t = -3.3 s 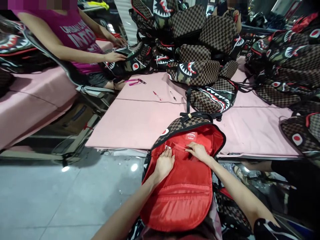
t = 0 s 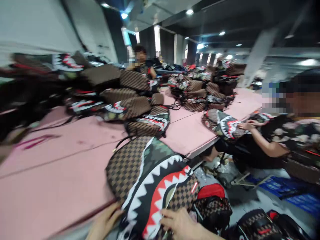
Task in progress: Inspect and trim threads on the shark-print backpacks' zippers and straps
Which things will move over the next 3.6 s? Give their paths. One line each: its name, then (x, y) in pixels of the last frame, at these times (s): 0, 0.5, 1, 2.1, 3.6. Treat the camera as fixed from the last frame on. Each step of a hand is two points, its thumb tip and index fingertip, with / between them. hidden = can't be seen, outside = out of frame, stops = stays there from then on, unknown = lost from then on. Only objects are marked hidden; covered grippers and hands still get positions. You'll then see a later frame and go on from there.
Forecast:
checkered shark-print backpack with red lining: (150, 187) (162, 178) (156, 182) (131, 214) (124, 208)
left hand: (129, 201)/(131, 198) (96, 167)/(98, 171) (126, 205)/(121, 208) (136, 200)/(143, 167) outside

